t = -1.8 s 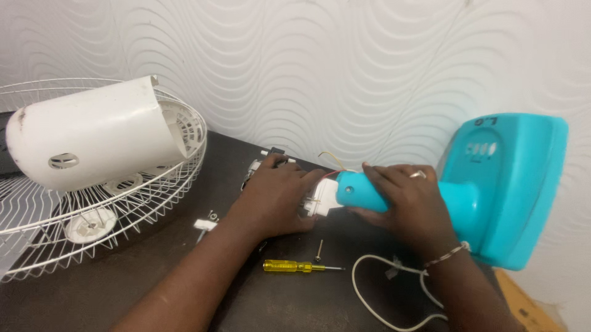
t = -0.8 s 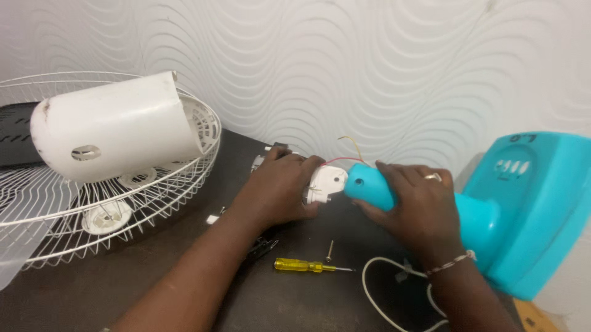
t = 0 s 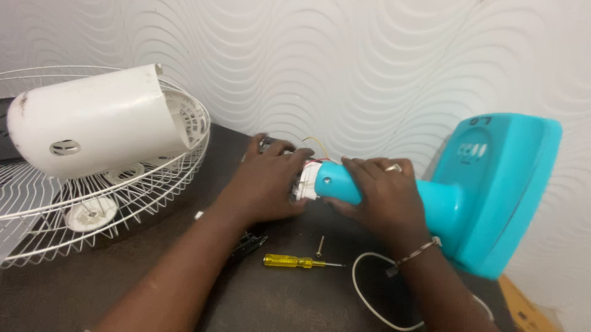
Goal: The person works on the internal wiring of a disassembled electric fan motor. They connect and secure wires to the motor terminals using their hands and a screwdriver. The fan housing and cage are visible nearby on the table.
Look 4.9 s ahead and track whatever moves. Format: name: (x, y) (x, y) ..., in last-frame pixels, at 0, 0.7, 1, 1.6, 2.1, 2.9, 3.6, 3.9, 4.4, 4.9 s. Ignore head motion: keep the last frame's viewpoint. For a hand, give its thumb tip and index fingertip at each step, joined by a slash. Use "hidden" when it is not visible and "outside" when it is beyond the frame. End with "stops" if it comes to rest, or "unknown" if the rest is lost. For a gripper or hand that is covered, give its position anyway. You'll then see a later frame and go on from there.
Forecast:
long metal screw: (319, 247) (319, 247) (319, 247) (319, 247) (319, 247) (326, 202) (329, 186) (327, 190) (327, 187) hidden
right hand: (330, 205)/(346, 160) (332, 202)/(346, 156) (333, 202)/(345, 157) (331, 203)/(344, 155) (336, 231)/(335, 223) (334, 212)/(335, 204) (334, 188)/(339, 183) (329, 195)/(333, 188) (328, 193)/(343, 187) (328, 187)/(332, 160)

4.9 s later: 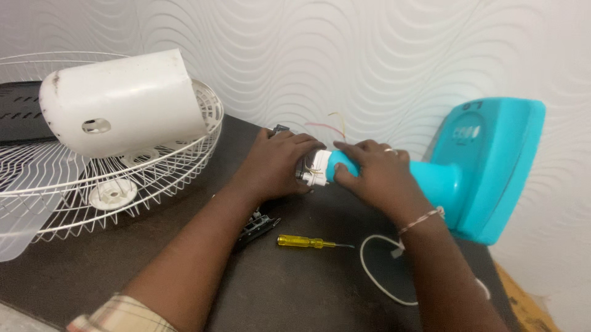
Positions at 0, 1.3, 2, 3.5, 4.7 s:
fan motor with white bracket: (288, 159) (288, 159) (294, 172) stops
thin red and yellow wires: (334, 127) (334, 127) (323, 133) (329, 137) (333, 146)
left hand: (308, 190)/(320, 147) (308, 198)/(325, 148) (309, 144)/(311, 132) (325, 151)/(321, 145) (321, 142)/(319, 133)
right hand: (335, 171)/(338, 147) (332, 190)/(344, 149) (326, 191)/(338, 149) (335, 155)/(342, 149) (336, 152)/(339, 146)

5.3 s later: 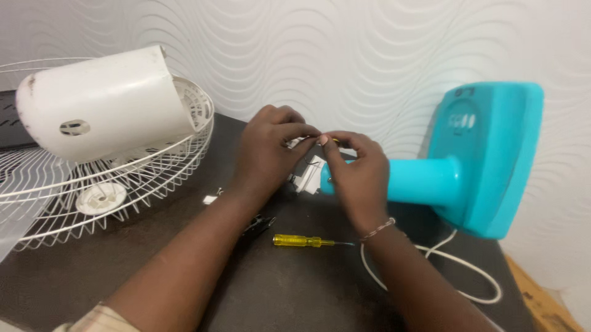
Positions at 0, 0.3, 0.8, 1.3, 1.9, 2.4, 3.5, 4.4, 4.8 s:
thin red and yellow wires: (323, 141) (328, 142) (329, 145) (331, 147) (331, 149) (321, 147) (317, 151) (312, 154) (310, 155)
left hand: (315, 140)/(314, 132) (319, 143)/(316, 138) (320, 146)/(318, 142) (322, 152)/(320, 143) (318, 151)/(319, 143) (315, 135)/(317, 135) (309, 147)/(301, 149) (304, 144)/(301, 158) (303, 156)/(298, 155)
right hand: (323, 140)/(328, 141) (326, 139)/(332, 140) (326, 147)/(333, 145) (324, 157)/(331, 151) (324, 153)/(330, 147) (320, 150)/(323, 144) (313, 157)/(321, 151) (308, 163)/(316, 157) (308, 163)/(317, 156)

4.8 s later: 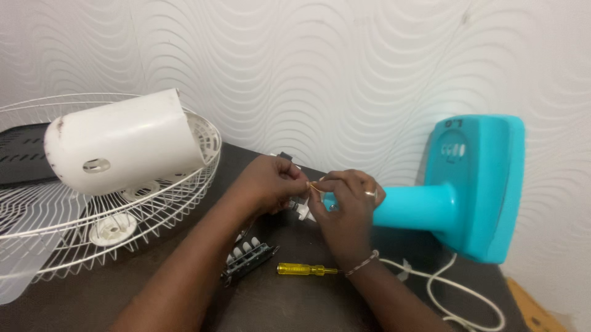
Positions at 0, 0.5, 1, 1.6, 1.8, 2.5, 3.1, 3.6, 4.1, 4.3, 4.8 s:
left hand: (306, 189)/(301, 187) (305, 185)/(300, 179) (302, 177)/(301, 188) (310, 181)/(307, 181) (311, 191)/(309, 180) (311, 183)/(306, 183) (313, 185)/(307, 181) (302, 167)/(299, 169) (312, 209)/(310, 195) (304, 203)/(300, 194) (296, 187)/(295, 175)
right hand: (311, 194)/(319, 188) (312, 192)/(320, 187) (313, 194)/(321, 188) (314, 194)/(321, 189) (314, 193)/(323, 188) (315, 194)/(323, 189) (313, 195)/(319, 186) (338, 203)/(337, 175) (353, 200)/(346, 201) (346, 203)/(339, 198) (352, 199)/(347, 203)

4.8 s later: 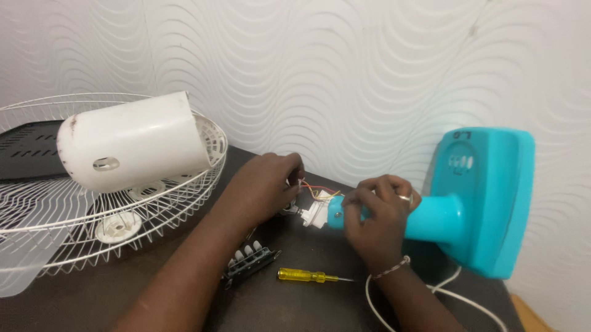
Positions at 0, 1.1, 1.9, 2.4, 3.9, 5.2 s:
thin red and yellow wires: (315, 188) (334, 183) (327, 181) stops
left hand: (299, 189)/(298, 177) (308, 208)/(310, 191) (317, 181)/(311, 178) (315, 180)/(312, 180) (314, 174)/(310, 167) (316, 179)/(313, 163)
right hand: (354, 203)/(350, 206) (334, 186)/(336, 180) (327, 187)/(327, 175) (327, 187)/(328, 179) (326, 191)/(327, 182) (319, 185)/(327, 182)

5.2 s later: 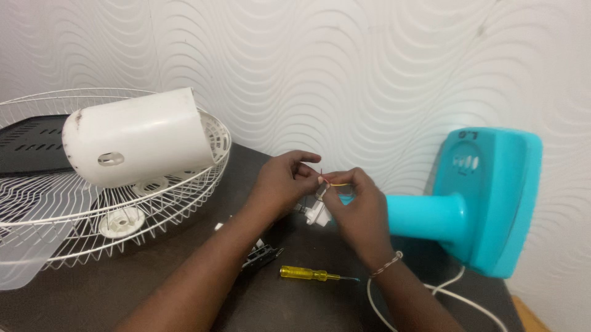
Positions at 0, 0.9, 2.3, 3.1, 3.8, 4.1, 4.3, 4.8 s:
thin red and yellow wires: (330, 184) (334, 181) (334, 189) (329, 189) (331, 190) (332, 189) (331, 192) (328, 196)
left hand: (320, 180)/(317, 163) (315, 182)/(316, 176) (325, 191)/(325, 184) (321, 190)/(316, 188) (322, 191)/(317, 184) (320, 188)/(320, 183) (321, 192)/(317, 187) (322, 193)/(321, 187)
right hand: (323, 186)/(330, 183) (332, 183)/(336, 178) (329, 195)/(337, 191) (328, 191)/(334, 191) (330, 193)/(333, 191) (327, 193)/(337, 195) (329, 194)/(336, 192) (329, 197)/(330, 191)

